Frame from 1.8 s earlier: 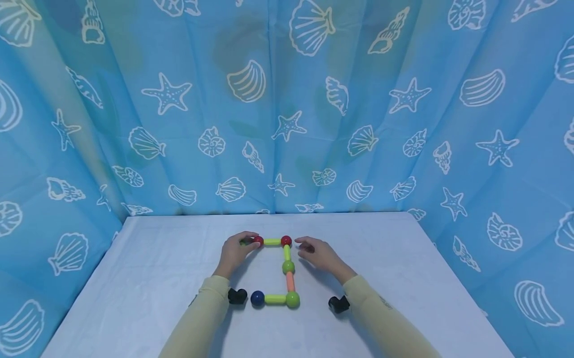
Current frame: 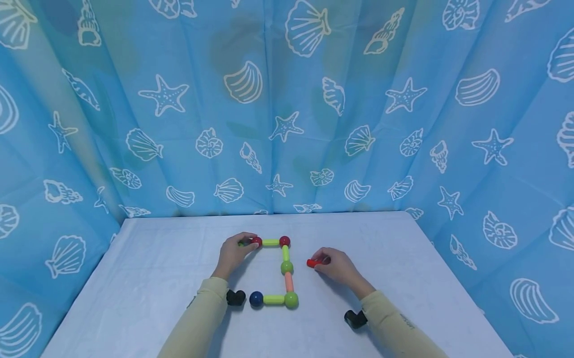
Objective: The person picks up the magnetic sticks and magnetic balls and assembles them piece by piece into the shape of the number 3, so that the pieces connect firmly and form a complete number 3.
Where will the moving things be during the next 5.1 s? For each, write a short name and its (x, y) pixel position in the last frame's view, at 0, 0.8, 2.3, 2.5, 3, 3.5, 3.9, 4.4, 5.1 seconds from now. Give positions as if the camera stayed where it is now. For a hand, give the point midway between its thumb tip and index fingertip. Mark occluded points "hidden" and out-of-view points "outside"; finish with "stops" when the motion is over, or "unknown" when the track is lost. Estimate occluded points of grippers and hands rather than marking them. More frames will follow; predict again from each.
red magnetic stick: (313, 263) (313, 265) (271, 266) stops
right hand: (318, 261) (317, 262) (277, 264) (277, 264) (277, 265) (280, 264) (286, 263) stops

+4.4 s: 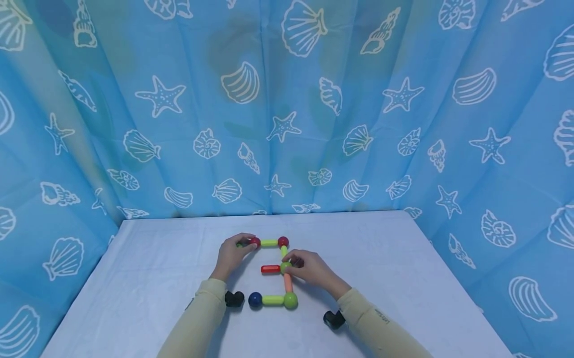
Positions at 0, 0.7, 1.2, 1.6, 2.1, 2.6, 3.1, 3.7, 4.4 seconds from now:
green magnetic ball: (240, 245) (240, 245) (240, 245) (237, 250) (239, 254) (242, 261) (249, 268) (255, 271) (254, 271)
left hand: (262, 239) (254, 238) (245, 242) (245, 245) (246, 248) (249, 255) (255, 261) (260, 265) (260, 265)

